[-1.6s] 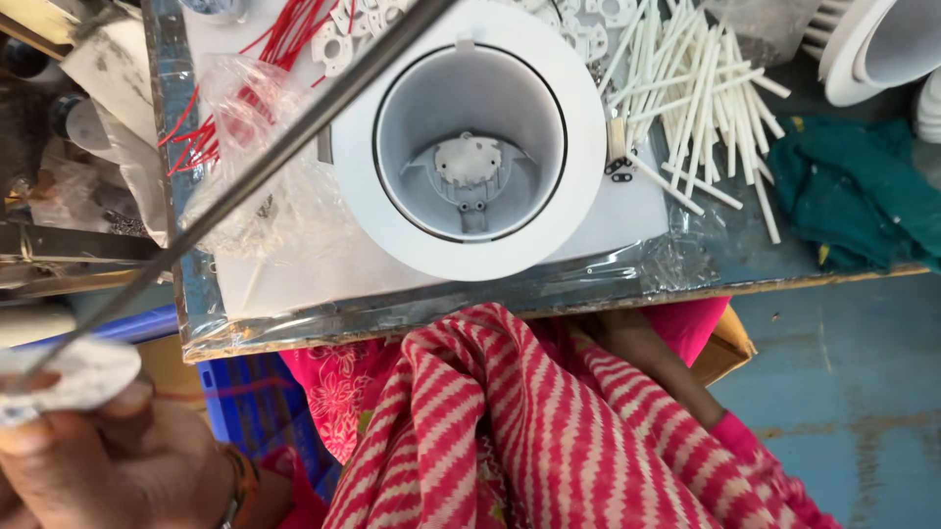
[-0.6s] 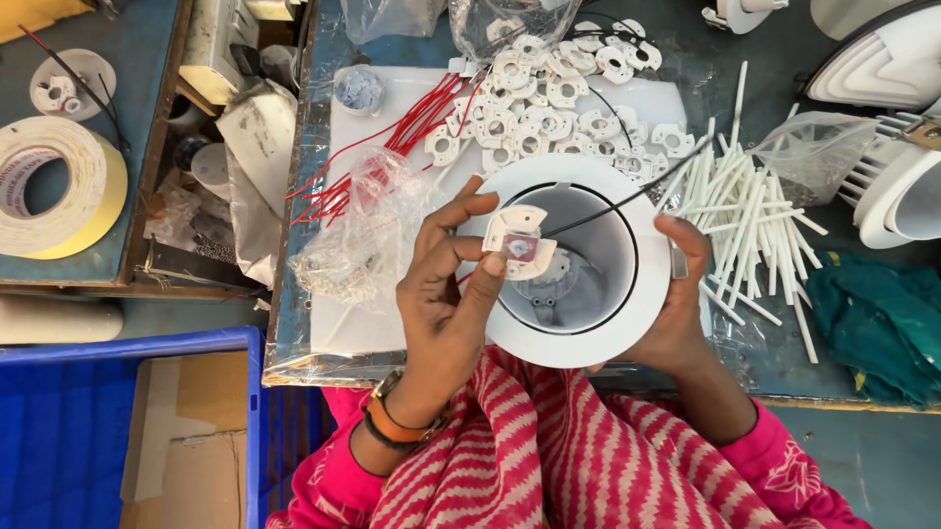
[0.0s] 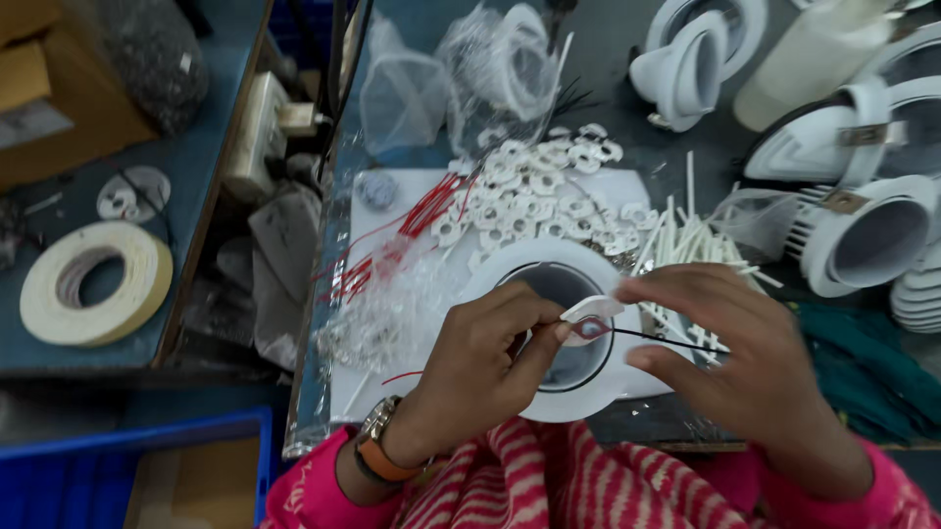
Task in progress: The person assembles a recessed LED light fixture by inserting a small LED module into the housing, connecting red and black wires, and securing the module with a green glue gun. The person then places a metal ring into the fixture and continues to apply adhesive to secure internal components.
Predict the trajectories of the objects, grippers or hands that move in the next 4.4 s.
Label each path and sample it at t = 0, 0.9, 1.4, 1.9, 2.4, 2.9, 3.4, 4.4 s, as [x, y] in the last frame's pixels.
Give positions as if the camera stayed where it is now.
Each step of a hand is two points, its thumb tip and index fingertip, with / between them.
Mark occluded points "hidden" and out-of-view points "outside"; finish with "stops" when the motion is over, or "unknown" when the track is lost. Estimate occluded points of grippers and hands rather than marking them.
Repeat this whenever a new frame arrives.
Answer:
white plastic LED holder: [591, 310] [582, 314] [581, 320] [565, 284] [571, 283] [583, 271] [601, 248] [594, 270]
yellow LED chip with black wire: [591, 328] [580, 326] [572, 306] [566, 288] [559, 290] [565, 282] [573, 316] [580, 325]
single red wire: [403, 376] hidden hidden hidden hidden hidden [411, 276] [381, 299]
left hand: [558, 331]/[558, 321] [554, 331]/[560, 316] [543, 334]/[551, 320] [538, 293]/[542, 293] [536, 293]/[539, 281] [536, 291]/[540, 284] [525, 334]/[547, 309] [531, 343]/[553, 320]
right hand: [646, 363]/[655, 305] [609, 328]/[590, 310] [603, 317]/[582, 313] [585, 289]/[577, 299] [587, 292]/[574, 288] [595, 284]/[583, 276] [611, 257]/[606, 253] [617, 268]/[607, 260]

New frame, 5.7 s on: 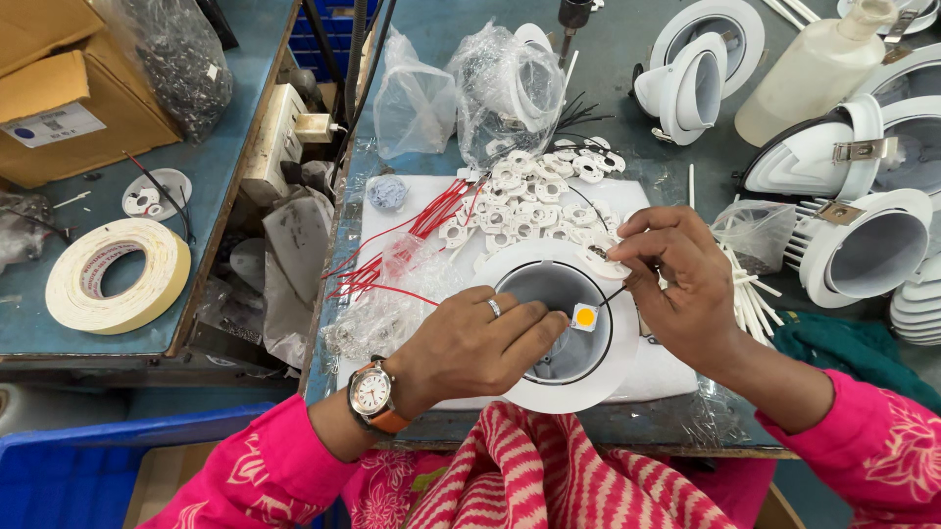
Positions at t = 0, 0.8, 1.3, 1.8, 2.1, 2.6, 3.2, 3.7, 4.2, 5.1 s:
white plastic LED holder: [603, 262] [595, 259] [592, 261] [587, 262] [584, 262] [666, 199] [649, 218] [572, 168] hidden hidden
yellow LED chip with black wire: [584, 316] [575, 309] [570, 309] [567, 309] [569, 313] [572, 271] [357, 213] [461, 236] stops
single red wire: [397, 291] [399, 289] [394, 289] [391, 291] [389, 292] [390, 293] [374, 346] [408, 369] [437, 389] [444, 373]
left hand: [537, 343]/[561, 317] [535, 338]/[551, 313] [533, 336]/[546, 313] [531, 336]/[543, 311] [527, 337]/[563, 309] [538, 283]/[556, 266] [340, 218]/[351, 218] [448, 236]/[458, 240] [453, 235]/[466, 234] [454, 230]/[466, 230]
right hand: [634, 267]/[618, 254] [619, 262]/[610, 250] [615, 263]/[607, 251] [612, 263]/[602, 251] [609, 265]/[597, 254] [664, 215]/[681, 202] [657, 215]/[656, 209] [584, 178]/[576, 163] [434, 205]/[418, 194] [450, 211]/[437, 203]

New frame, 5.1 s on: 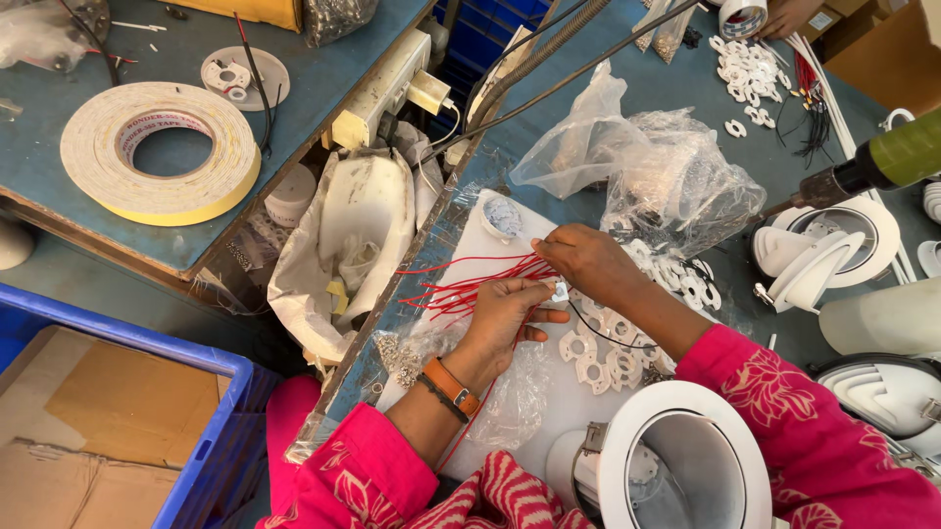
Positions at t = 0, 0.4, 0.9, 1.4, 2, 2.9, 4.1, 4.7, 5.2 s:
single red wire: [468, 426] [470, 422] [469, 424] [470, 422] [469, 427] [470, 425] [462, 438] stops
thin white applicator stick: [540, 245] [541, 206] [531, 216] [535, 218] [548, 205] [587, 305] [574, 304] [571, 307] [591, 315]
right hand: [546, 259]/[537, 245] [550, 208]/[544, 205] [536, 215]/[536, 213] [541, 216]/[539, 215] [555, 207]/[555, 209] [604, 304]/[598, 293] [582, 313]/[577, 301] [580, 315]/[573, 305] [604, 316]/[595, 309]

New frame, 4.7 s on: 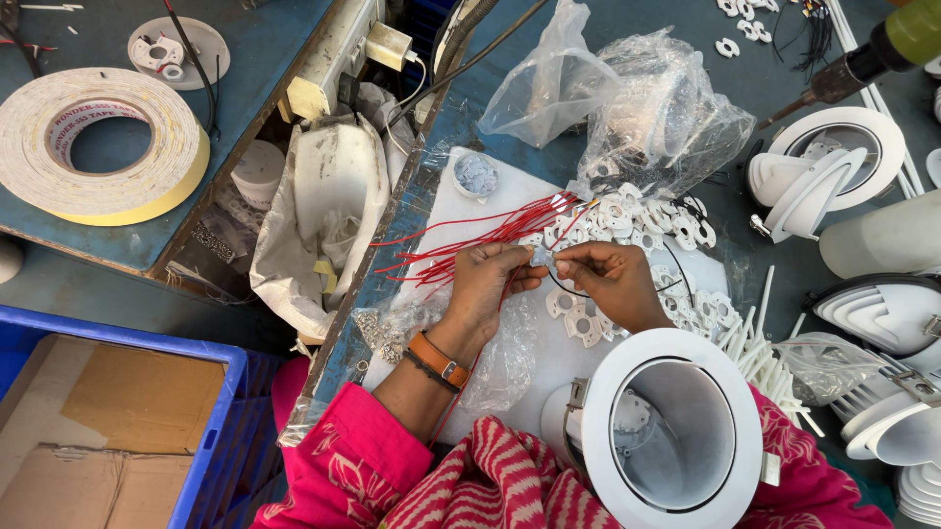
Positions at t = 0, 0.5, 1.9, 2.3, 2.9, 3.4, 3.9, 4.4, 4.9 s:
yellow LED chip with black wire: [541, 257] [542, 253] [579, 255] outside [883, 325] [842, 293] hidden hidden hidden
single red wire: [453, 404] [451, 406] [459, 383] hidden hidden hidden hidden hidden [432, 452]
thin white applicator stick: [556, 260] [576, 266] hidden hidden hidden hidden hidden hidden hidden
left hand: [526, 248]/[533, 255] [529, 248]/[533, 254] [542, 249]/[551, 253] [532, 269]/[544, 262] [544, 282]/[543, 266] [808, 336]/[811, 271] [544, 378]/[516, 370] [409, 505]/[406, 458] [382, 490]/[388, 472]
right hand: [565, 267]/[558, 257] [589, 265]/[580, 259] [601, 253]/[585, 242] [917, 286]/[891, 274] [832, 323]/[805, 319] [839, 301]/[807, 292] [881, 296]/[853, 281] [544, 316]/[540, 309] [542, 333]/[538, 322]

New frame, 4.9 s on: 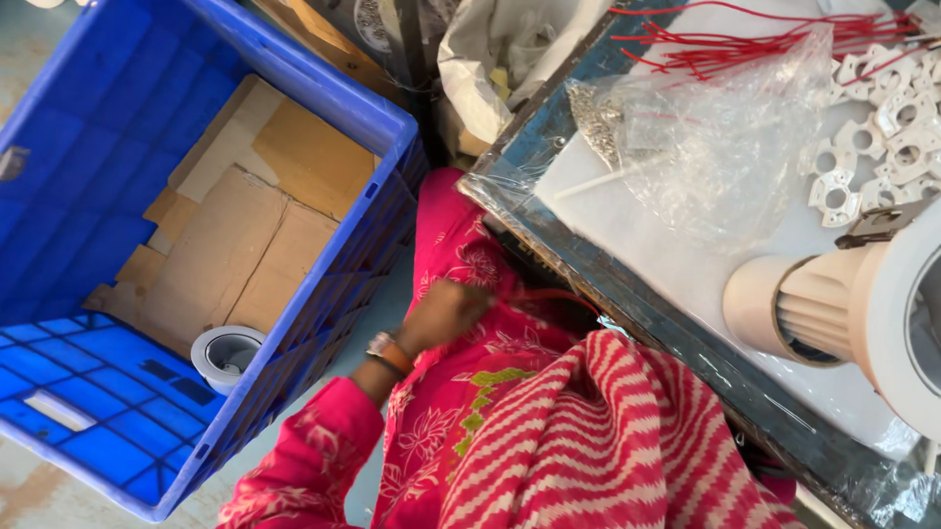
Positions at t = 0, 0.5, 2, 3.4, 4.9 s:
single red wire: [544, 297] [295, 115] outside outside outside
left hand: [487, 308]/[496, 298] [345, 211]/[362, 198] outside [788, 9]/[780, 8] [899, 36]/[885, 30]
right hand: [752, 199]/[750, 186] [861, 304]/[861, 260] [601, 250]/[590, 215] unknown

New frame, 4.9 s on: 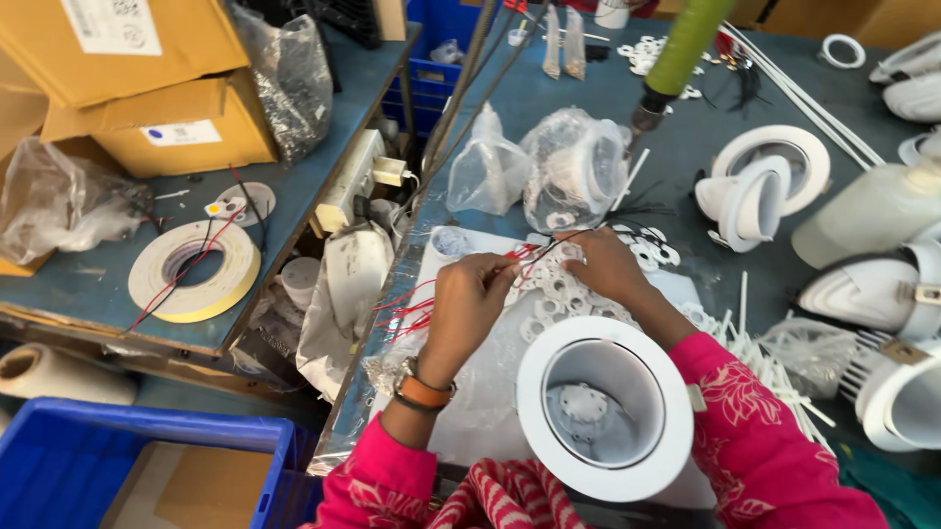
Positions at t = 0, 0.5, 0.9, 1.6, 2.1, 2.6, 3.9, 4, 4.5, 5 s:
yellow LED chip with red and black wires: [523, 264] [548, 289] [563, 305] [575, 319] [564, 301] [539, 275] [415, 224] [415, 222] [425, 220] [428, 219]
white plastic LED holder: hidden [588, 251] [609, 245] [582, 251] [574, 251] [533, 269] [409, 220] [410, 217] [421, 216] [425, 216]
left hand: [516, 267]/[512, 265] [534, 301]/[527, 290] [541, 323]/[532, 323] [556, 333]/[540, 333] [551, 317]/[539, 310] [531, 282]/[521, 292] [408, 229]/[415, 237] [410, 228]/[417, 235] [422, 225]/[428, 232] [426, 225]/[431, 233]
right hand: [562, 268]/[559, 237] [581, 266]/[576, 240] [610, 245]/[606, 235] [584, 254]/[576, 238] [578, 272]/[564, 234] [553, 288]/[537, 254] [499, 264]/[508, 248] [502, 260]/[507, 248] [502, 229]/[499, 226] [504, 232]/[502, 231]

